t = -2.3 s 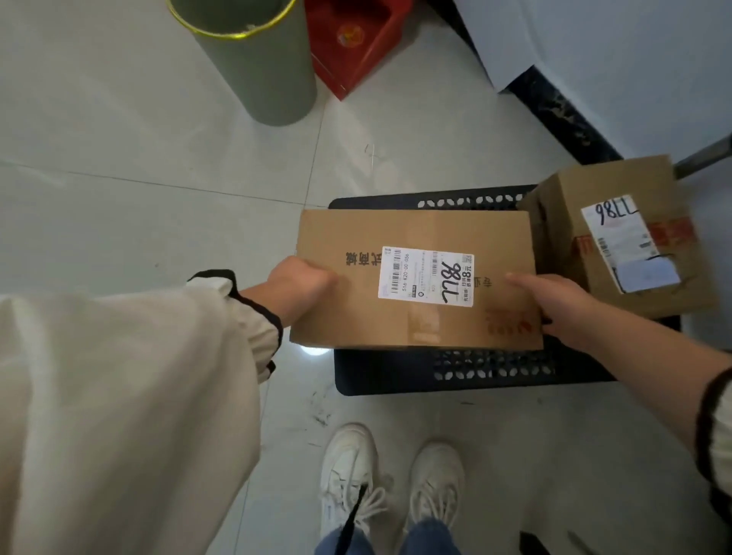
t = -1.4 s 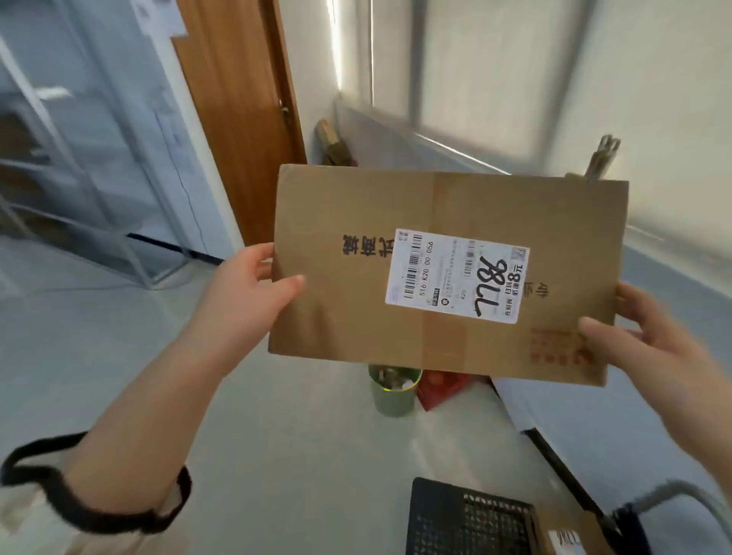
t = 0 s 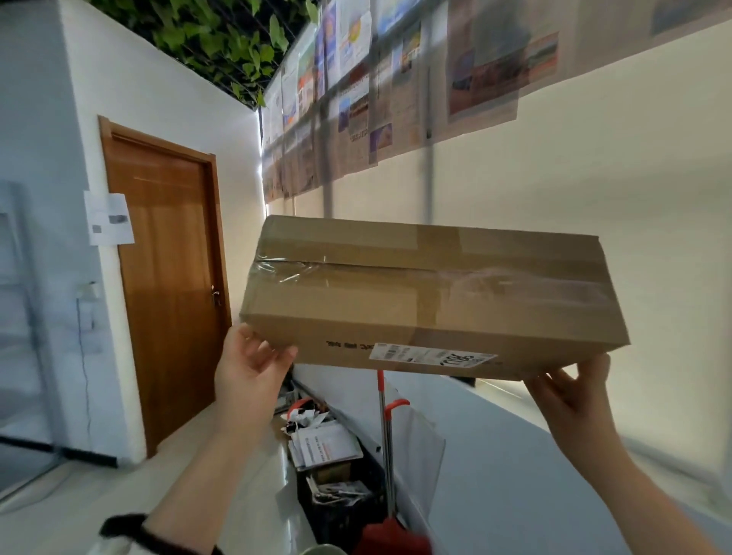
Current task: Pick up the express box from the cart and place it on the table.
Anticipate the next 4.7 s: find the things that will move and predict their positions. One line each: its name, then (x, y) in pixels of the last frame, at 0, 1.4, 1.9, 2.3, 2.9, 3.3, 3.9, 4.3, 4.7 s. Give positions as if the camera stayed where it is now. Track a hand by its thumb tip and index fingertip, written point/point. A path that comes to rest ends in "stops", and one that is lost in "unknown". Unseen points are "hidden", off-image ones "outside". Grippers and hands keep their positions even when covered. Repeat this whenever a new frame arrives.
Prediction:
large flat cardboard box: (432, 300) (484, 525) (445, 539) outside hidden hidden hidden hidden hidden
left hand: (295, 351)/(274, 326) (388, 393)/(367, 386) (341, 415)/(312, 414) (408, 474)/(390, 479) unknown
right hand: (527, 373)/(552, 339) (589, 523)/(609, 539) (593, 534)/outside outside unknown

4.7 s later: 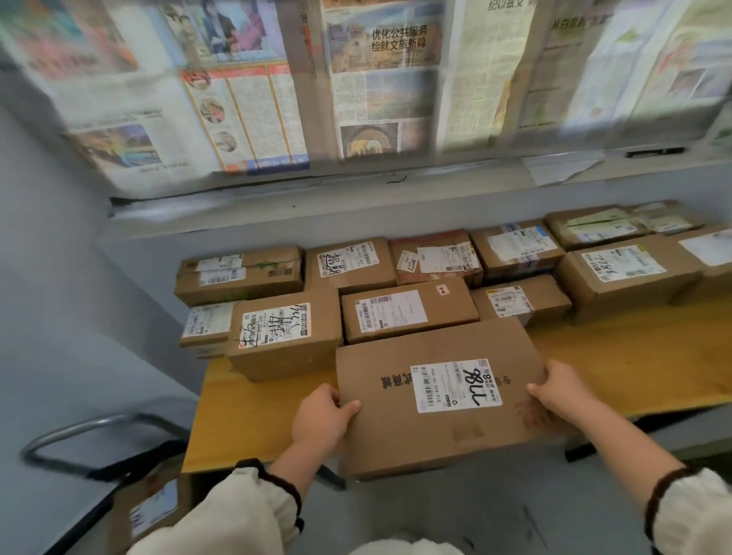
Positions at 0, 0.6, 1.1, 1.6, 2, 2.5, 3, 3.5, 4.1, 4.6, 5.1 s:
small box covered by a white label: (208, 326) (208, 326) (215, 325) (230, 327) (215, 361) (213, 345) (221, 328) (202, 323) (209, 324) (216, 324) (218, 326)
cardboard box with scribbled label: (286, 332) (297, 330) (311, 329) (309, 332) (307, 331) (304, 331) (303, 331) (293, 331) stops
left hand: (356, 396)/(341, 397) (258, 344)/(246, 307) (189, 345)/(190, 315) (204, 348)/(215, 303) (189, 352)/(221, 321) (216, 376)/(200, 327) (213, 348)/(209, 309) (246, 374)/(233, 308) (247, 349)/(238, 305) (236, 347)/(210, 303) (238, 352)/(234, 300)
right hand: (524, 386)/(540, 367) (329, 335)/(331, 294) (226, 357)/(229, 320) (253, 351)/(247, 318) (254, 352)/(247, 320) (255, 352)/(246, 318) (260, 357)/(248, 322) (303, 346)/(317, 300) (313, 339)/(325, 308) (316, 339)/(326, 305) (316, 349)/(326, 307)

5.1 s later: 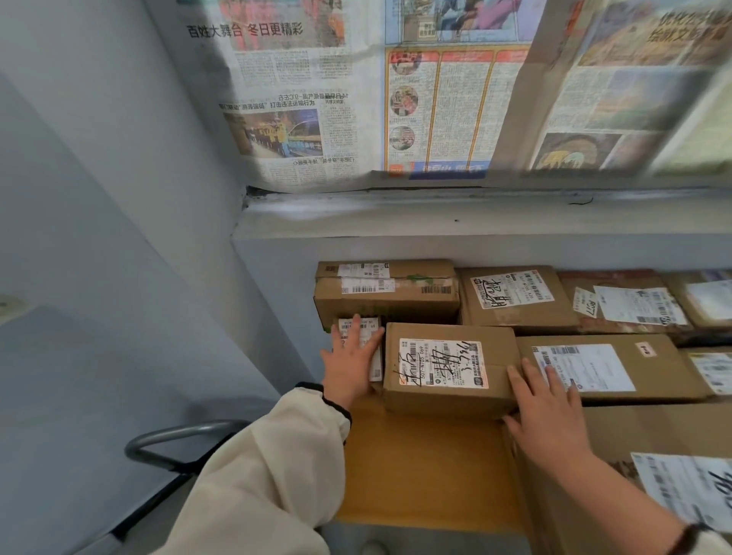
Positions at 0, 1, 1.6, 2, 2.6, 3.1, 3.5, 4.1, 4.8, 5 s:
small box covered by a white label: (359, 349) (339, 406) (388, 465) (391, 472) (459, 490) (465, 487) stops
cardboard box with scribbled label: (448, 366) (448, 366) (448, 366) (448, 366) (448, 366) (434, 375) (381, 356) (388, 345) stops
left hand: (382, 384)/(381, 323) (335, 425)/(322, 386) (375, 491)/(369, 483) (386, 507)/(341, 437) (430, 455)/(396, 429) (387, 381)/(380, 369) (328, 364)/(329, 350) (323, 356)/(309, 342) (566, 409)/(555, 379) (562, 404)/(544, 372)
right hand: (497, 407)/(510, 355) (361, 431)/(366, 416) (417, 509)/(418, 525) (423, 482)/(426, 482) (492, 485)/(496, 480) (485, 409)/(486, 401) (431, 370)/(432, 371) (496, 363)/(505, 340) (654, 387)/(667, 371) (660, 389)/(664, 371)

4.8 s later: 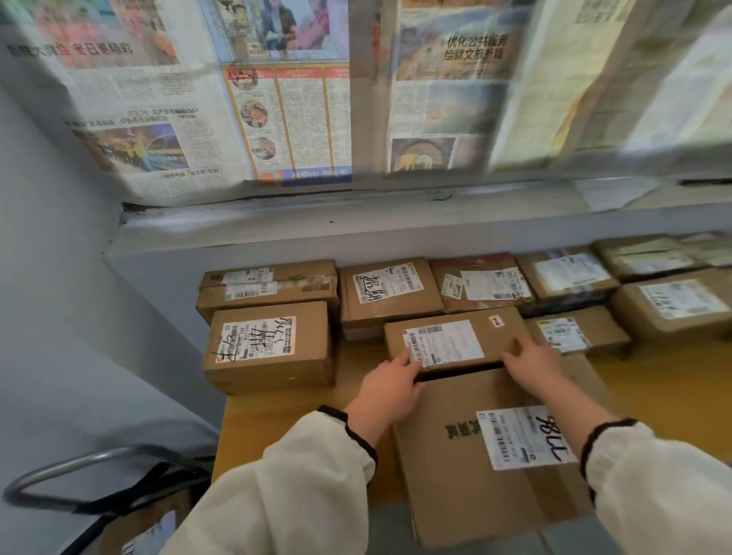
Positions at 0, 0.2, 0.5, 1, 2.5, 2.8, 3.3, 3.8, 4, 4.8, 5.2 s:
small box covered by a white label: (335, 466) (335, 466) (335, 466) (335, 466) (335, 466) (335, 466) (335, 466) (335, 466) (335, 466) (343, 458) (343, 453)
cardboard box with label and small red sticker: (457, 342) (452, 341) (417, 346) (405, 346) stops
small brown box with yellow-marked label: (578, 333) (578, 333) (578, 333) (578, 333) (578, 333) (563, 333) (557, 334) (536, 337) (549, 335) (526, 337) (526, 337)
left hand: (424, 381)/(420, 356) (420, 378)/(411, 351) (395, 379)/(377, 352) (376, 380)/(354, 349) (507, 355)/(487, 320) (550, 340)/(521, 318) (567, 338)/(535, 350) (537, 332)/(500, 358) (525, 331)/(499, 337) (363, 458)/(296, 422) (367, 454)/(303, 414)
right hand: (500, 353)/(514, 337) (503, 353)/(511, 338) (480, 361)/(480, 352) (462, 367)/(466, 346) (603, 362)/(603, 343) (616, 337)/(614, 319) (591, 343)/(590, 343) (587, 323)/(593, 343) (587, 336)/(596, 353) (560, 336)/(567, 335) (479, 336)/(484, 308)

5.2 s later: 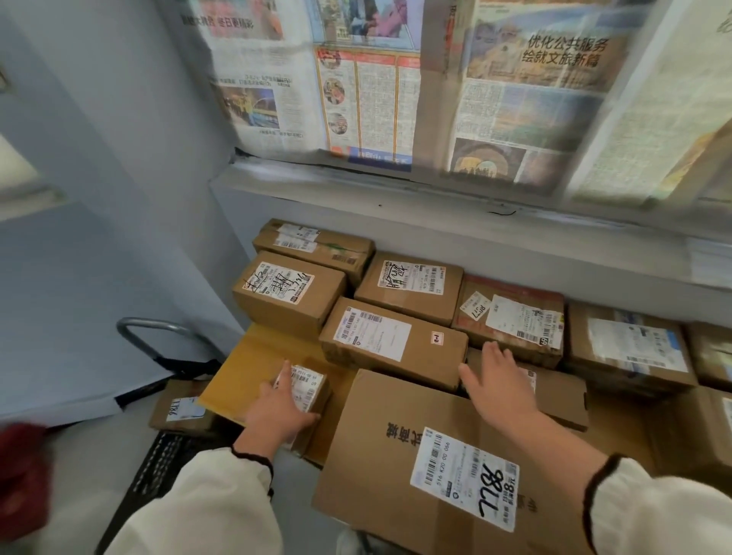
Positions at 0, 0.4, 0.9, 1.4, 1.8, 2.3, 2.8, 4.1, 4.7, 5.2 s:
large flat cardboard box: (452, 475) (452, 475) (452, 475) (452, 475) (452, 475) (452, 475) (452, 475) (282, 396) (301, 399) (304, 370)
small box covered by a white label: (297, 400) (285, 397) (277, 347) (511, 353) (689, 422) (642, 413) (651, 421) hidden hidden hidden
left hand: (319, 413)/(284, 356) (311, 411)/(273, 352) (303, 358)/(262, 307) (496, 343)/(485, 318) (656, 401)/(650, 389) (608, 394)/(608, 396) (623, 375)/(611, 373) (225, 348)/(203, 339) (230, 347)/(208, 340) (198, 336)/(181, 313)
right hand: (462, 360)/(488, 337) (361, 365)/(383, 335) (295, 346)/(299, 335) (536, 338)/(532, 328) (709, 408)/(703, 395) (650, 410)/(642, 400) (638, 397)/(657, 369) (349, 391)/(348, 393) (353, 390)/(358, 391) (318, 337)/(343, 304)

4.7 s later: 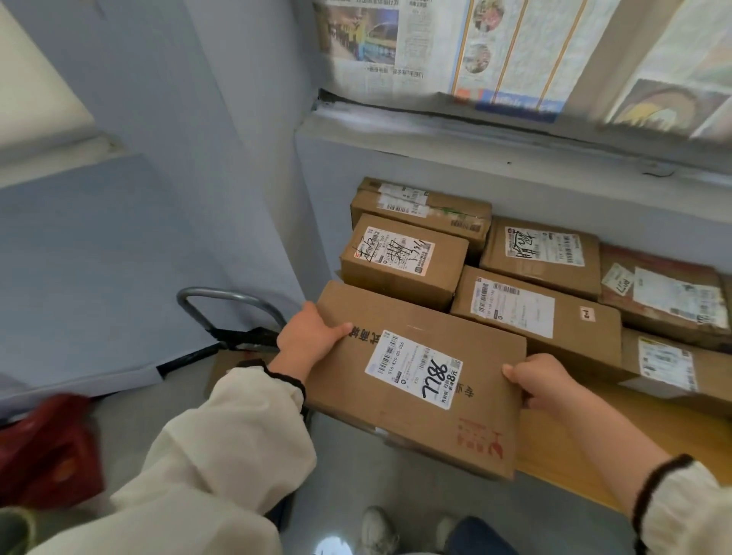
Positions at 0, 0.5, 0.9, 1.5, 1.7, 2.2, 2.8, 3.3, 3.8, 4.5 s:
large flat cardboard box: (412, 375) (390, 354) stops
cardboard box with red-printed tape: (232, 366) (232, 366) (232, 366) (232, 366) (232, 366) (246, 376) (209, 373) outside outside (673, 311)
left hand: (353, 322)/(320, 314) (341, 312)/(311, 286) (193, 375)/(151, 349) (116, 413)/(99, 396) (154, 396)/(140, 384) (223, 389)/(206, 384) (173, 391)/(169, 385) outside outside (540, 343)/(525, 284)
right hand: (500, 370)/(507, 372) (491, 315)/(514, 278) (247, 382)/(237, 324) (189, 387)/(215, 370) (231, 379)/(250, 378) (264, 383)/(281, 383) (232, 379)/(241, 377) (21, 357)/(26, 341) (10, 349)/outside outside

